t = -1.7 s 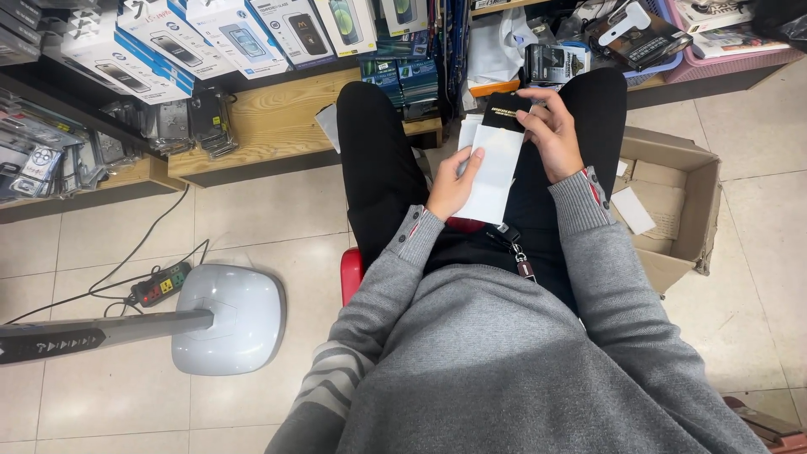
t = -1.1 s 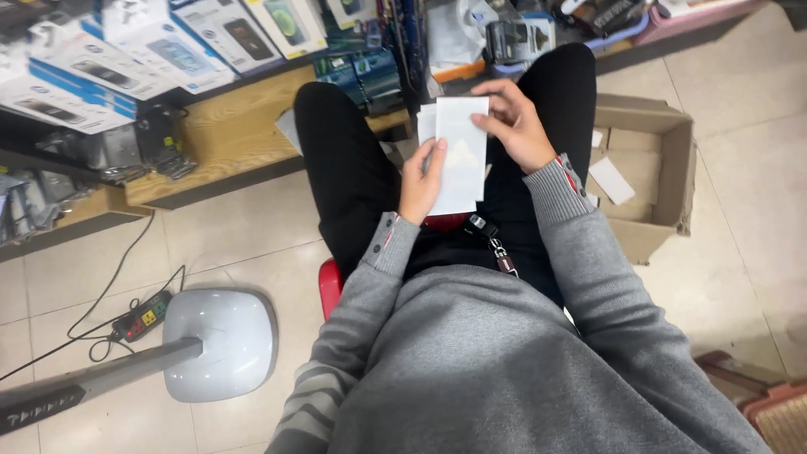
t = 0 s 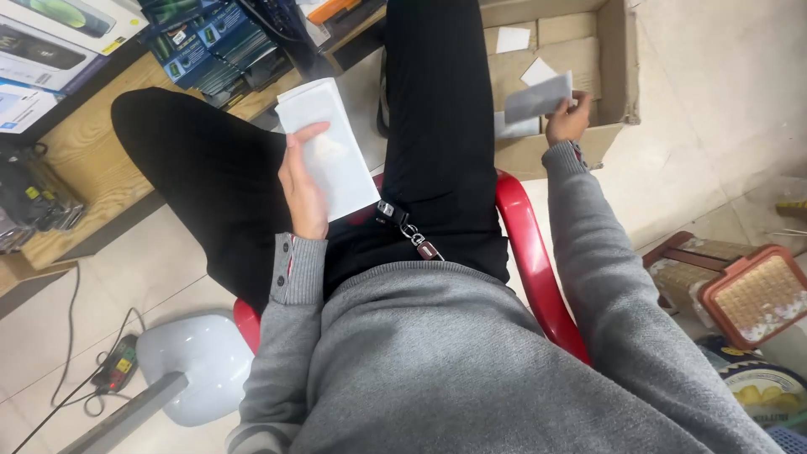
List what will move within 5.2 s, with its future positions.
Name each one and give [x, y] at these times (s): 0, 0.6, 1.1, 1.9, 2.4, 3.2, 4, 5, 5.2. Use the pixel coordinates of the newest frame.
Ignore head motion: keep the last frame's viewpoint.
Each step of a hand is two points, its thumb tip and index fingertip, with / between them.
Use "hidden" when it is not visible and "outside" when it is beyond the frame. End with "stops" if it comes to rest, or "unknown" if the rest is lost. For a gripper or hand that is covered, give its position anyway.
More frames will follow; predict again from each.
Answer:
stack of white paper sleeves: [328, 149] [337, 146] [337, 150] [323, 158] [297, 144] [311, 141] [337, 151] [350, 175] [350, 174]
white paper sleeve: [538, 97] [510, 123] [512, 123] hidden hidden hidden hidden hidden hidden
white paper sleeve: hidden hidden hidden hidden [336, 139] [350, 144] [358, 136] [360, 166] [359, 165]
black screen protector with gold print: hidden hidden hidden hidden hidden hidden [358, 59] [345, 77] [344, 81]
left hand: [289, 141]/[331, 127] [299, 135]/[337, 127] [308, 138]/[335, 128] [318, 151]/[311, 134] [319, 148]/[282, 117] [345, 152]/[343, 137] [346, 152]/[351, 131] [334, 148]/[348, 168] [339, 150]/[352, 166]
right hand: [568, 99]/[570, 92] [530, 130]/[537, 118] [515, 141]/[537, 119] [376, 1]/[372, 3] [342, 64]/[337, 46] [342, 64]/[342, 73] [374, 20]/[386, 49] [366, 28]/[356, 46] [360, 35]/[345, 41]

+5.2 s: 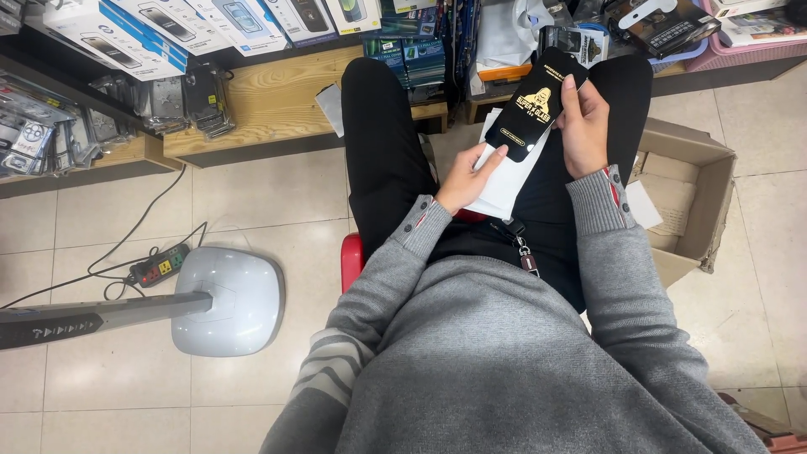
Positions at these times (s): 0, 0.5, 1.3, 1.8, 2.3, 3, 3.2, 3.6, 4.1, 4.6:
stack of white paper sleeves: [497, 173] [492, 167] [483, 160] [494, 167] [495, 170] [484, 160] [488, 162] [492, 166] [494, 169] [487, 163]
white paper sleeve: [508, 169] [502, 162] [489, 155] [505, 162] [507, 165] [491, 156] [496, 158] [505, 161] [507, 165] [497, 159]
black screen protector with gold print: [536, 105] [518, 95] [492, 83] [523, 95] [525, 100] [498, 84] [506, 88] [522, 93] [527, 100] [507, 88]
left hand: [503, 150]/[499, 169] [494, 143]/[498, 155] [480, 133]/[487, 136] [495, 144]/[494, 160] [497, 147]/[502, 155] [481, 135]/[488, 141] [487, 139]/[493, 143] [494, 142]/[496, 156] [499, 148]/[503, 155] [490, 136]/[496, 147]
right hand: [569, 79]/[551, 81] [545, 89]/[548, 54] [494, 137]/[477, 125] [559, 83]/[537, 71] [554, 85]/[556, 51] [492, 143]/[479, 127] [503, 137]/[490, 127] [538, 95]/[526, 80] [553, 87]/[561, 51] [503, 132]/[493, 98]

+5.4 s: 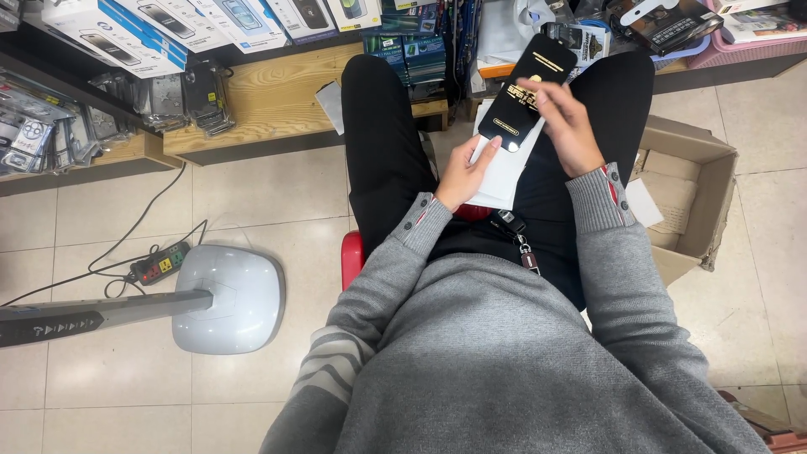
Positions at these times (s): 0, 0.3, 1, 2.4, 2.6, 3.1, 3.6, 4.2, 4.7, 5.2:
white paper sleeve: [507, 161] [512, 167] [505, 161] [511, 167] [509, 165] [502, 161] [505, 161] [509, 164] [502, 155] [490, 154]
black screen protector with gold print: [527, 92] [537, 103] [522, 93] [536, 105] [534, 103] [520, 92] [526, 94] [530, 101] [517, 89] [494, 82]
left hand: [497, 143]/[503, 148] [504, 148]/[509, 158] [495, 143]/[503, 145] [504, 149]/[500, 167] [503, 147]/[494, 167] [497, 141]/[503, 151] [500, 140]/[504, 150] [501, 146]/[506, 148] [489, 137]/[497, 136] [479, 129]/[486, 133]
right hand: [537, 94]/[519, 85] [568, 76]/[570, 45] [507, 126]/[505, 80] [562, 79]/[564, 48] [541, 90]/[551, 50] [497, 146]/[486, 106] [503, 128]/[487, 122] [557, 81]/[557, 50] [520, 107]/[525, 64] [499, 144]/[485, 118]

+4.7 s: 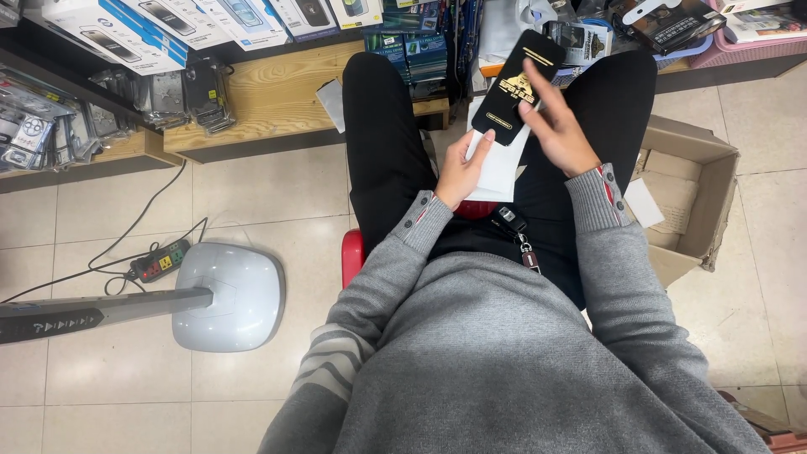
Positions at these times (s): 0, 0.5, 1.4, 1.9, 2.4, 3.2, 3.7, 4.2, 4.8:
stack of white paper sleeves: [492, 159] [484, 156] [494, 160] [497, 165] [488, 157] [486, 157] [497, 166] [492, 162] [495, 176]
white paper sleeve: [503, 154] [492, 152] [505, 155] [510, 160] [499, 154] [494, 153] [509, 162] [501, 159] [506, 170]
black screen protector with gold print: [518, 87] [495, 80] [522, 87] [530, 96] [510, 85] [502, 80] [532, 97] [517, 89] [531, 104]
left hand: [491, 135]/[498, 134] [480, 127]/[487, 131] [493, 136]/[500, 140] [499, 141]/[504, 153] [487, 134]/[493, 139] [482, 130]/[488, 133] [500, 144]/[505, 153] [490, 139]/[499, 139] [498, 151]/[495, 169]
right hand: [522, 105]/[527, 62] [501, 142]/[486, 116] [557, 81]/[550, 124] [571, 74]/[577, 41] [512, 117]/[509, 76] [511, 122]/[494, 116] [567, 75]/[575, 41] [505, 132]/[492, 97] [568, 94]/[527, 82]

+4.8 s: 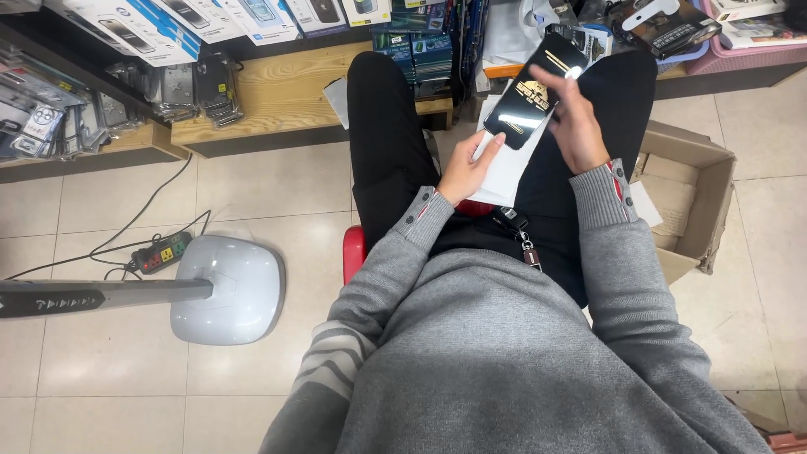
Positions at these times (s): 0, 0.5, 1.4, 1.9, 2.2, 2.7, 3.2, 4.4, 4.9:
stack of white paper sleeves: [498, 163] [499, 164] [498, 154] [494, 147] [487, 146] [489, 145] [498, 149] [489, 106] [487, 107]
white paper sleeve: [509, 158] [512, 160] [510, 149] [505, 142] [496, 142] [498, 140] [511, 146] [507, 155] [505, 156]
black screen protector with gold print: [535, 92] [538, 97] [532, 84] [524, 74] [503, 69] [508, 69] [541, 77] [572, 55] [550, 68]
left hand: [502, 138]/[498, 156] [504, 141]/[497, 160] [499, 131]/[506, 136] [496, 124]/[503, 124] [483, 120]/[490, 121] [487, 120]/[493, 128] [500, 124]/[510, 132] [506, 129]/[509, 128] [501, 126]/[505, 126]
right hand: [571, 78]/[531, 70] [551, 84]/[546, 51] [545, 81]/[520, 77] [547, 74]/[550, 39] [507, 120]/[495, 85] [546, 78]/[558, 43] [551, 80]/[545, 68] [581, 62]/[586, 47] [553, 66]/[554, 50]

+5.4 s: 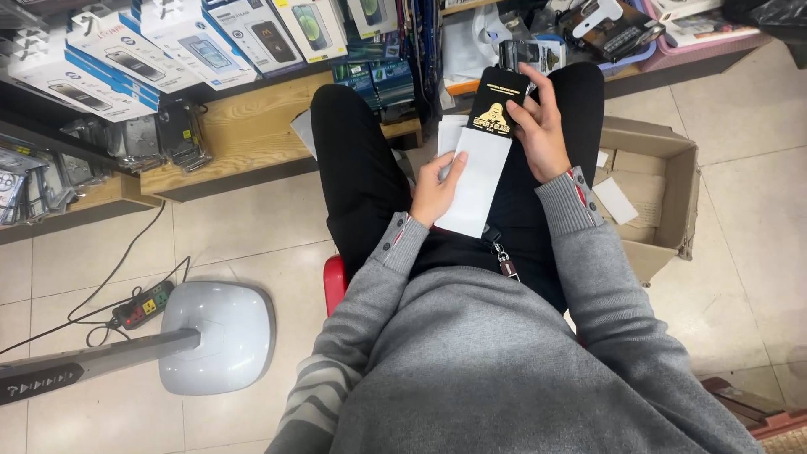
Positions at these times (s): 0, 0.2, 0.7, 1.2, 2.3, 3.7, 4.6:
stack of white paper sleeves: [450, 135] [448, 134] [443, 134] [433, 133] [457, 158] [469, 159] [461, 155]
white paper sleeve: [473, 182] [471, 181] [468, 178] [463, 172] [634, 181] [584, 220] hidden
black screen protector with gold print: [492, 119] [488, 119] [482, 119] [468, 119] hidden hidden hidden
left hand: [464, 157]/[472, 151] [462, 157]/[468, 148] [459, 155]/[466, 149] [453, 148]/[458, 143] [449, 147]/[467, 145] [460, 150]/[478, 146] [462, 149]/[457, 130]
right hand: [509, 102]/[520, 67] [503, 108]/[508, 78] [497, 116]/[498, 92] [487, 125]/[479, 111] [672, 183]/[677, 186] [572, 230]/[591, 222] [484, 119]/[487, 107]

